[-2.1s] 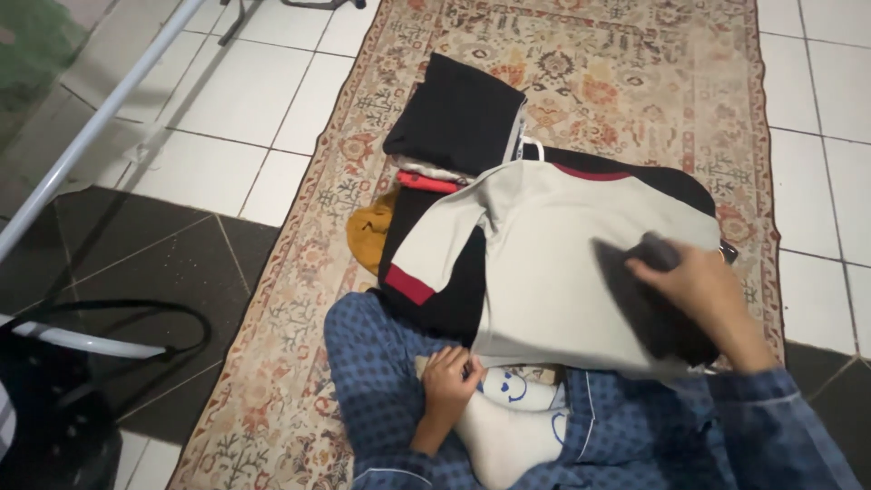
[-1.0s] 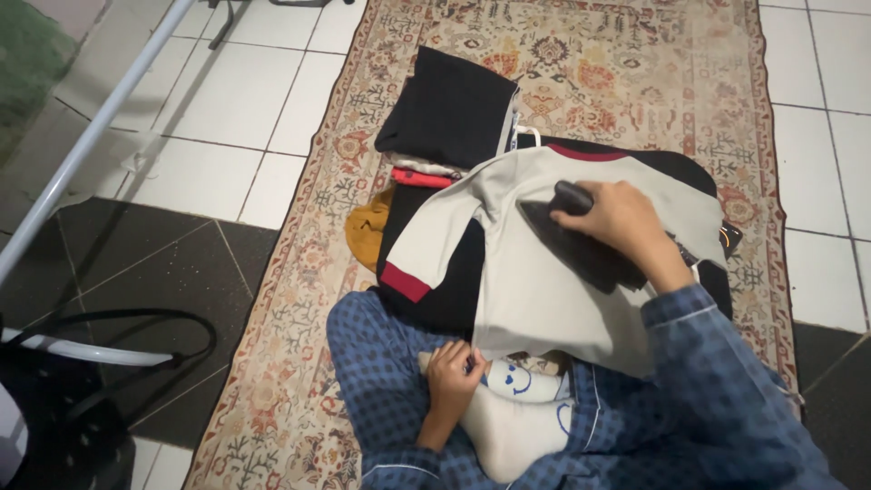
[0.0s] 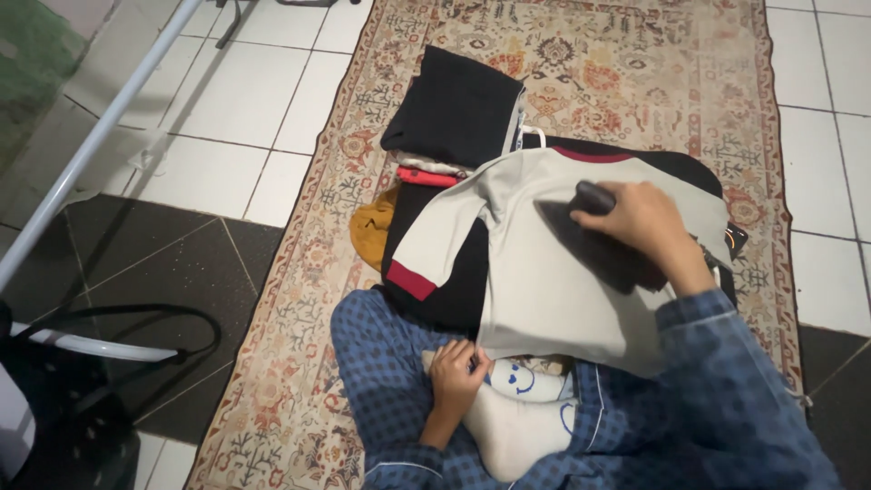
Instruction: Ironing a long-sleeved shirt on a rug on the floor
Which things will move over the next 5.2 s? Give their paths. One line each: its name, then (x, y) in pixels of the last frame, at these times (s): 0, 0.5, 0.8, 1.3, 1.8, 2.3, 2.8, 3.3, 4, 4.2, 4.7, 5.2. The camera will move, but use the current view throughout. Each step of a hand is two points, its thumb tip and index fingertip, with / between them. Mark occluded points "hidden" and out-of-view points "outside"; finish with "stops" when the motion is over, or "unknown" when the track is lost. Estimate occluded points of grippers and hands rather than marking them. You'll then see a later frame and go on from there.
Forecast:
black clothes iron: (603, 240) (578, 330) (594, 286) (609, 278) (619, 309) (636, 275) (598, 326) (635, 287) (614, 232) (615, 236) (568, 322) (607, 229)
right hand: (572, 221)/(589, 198) (563, 339)/(566, 314) (573, 284)/(580, 258) (584, 271)/(594, 249) (597, 302)/(610, 276) (608, 260)/(624, 234) (578, 319)/(592, 295) (607, 267)/(623, 243) (585, 212)/(605, 191) (585, 216)/(605, 188) (550, 328)/(552, 303) (580, 210)/(595, 183)

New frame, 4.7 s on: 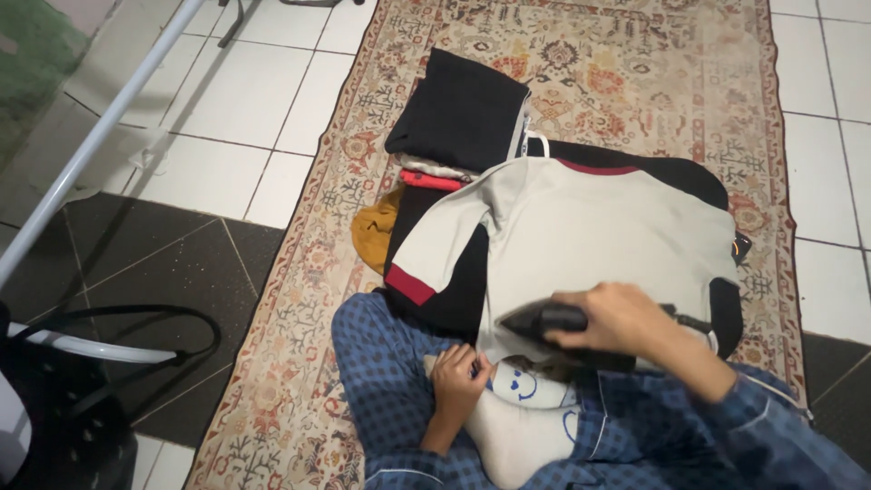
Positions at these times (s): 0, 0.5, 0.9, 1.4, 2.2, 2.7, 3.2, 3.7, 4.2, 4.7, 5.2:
black clothes iron: (572, 329) (612, 236) (574, 335) (617, 232) (594, 275) (597, 268) (630, 320) (661, 275) (584, 329) (686, 259) (834, 259)
right hand: (553, 335)/(555, 310) (585, 216)/(600, 190) (563, 341)/(563, 319) (588, 212)/(608, 190) (566, 269)/(578, 242) (567, 257)/(579, 231) (605, 311)/(621, 281) (636, 248)/(656, 233) (562, 326)/(575, 301) (661, 231)/(688, 222) (826, 239)/(869, 243)

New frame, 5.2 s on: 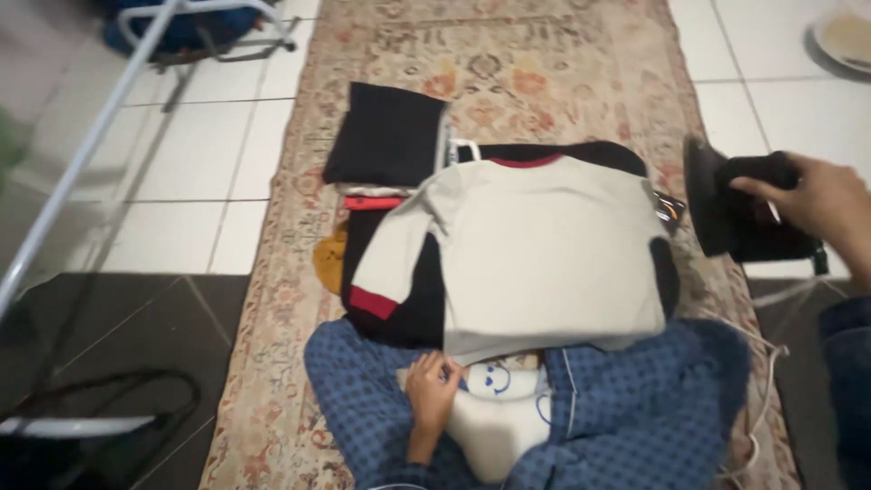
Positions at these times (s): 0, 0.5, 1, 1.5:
black clothes iron: (746, 204) (759, 253) (752, 262) (759, 257)
right hand: (733, 187)/(772, 184) (780, 246)/(793, 251) (771, 262)/(780, 269) (761, 283)/(800, 292)

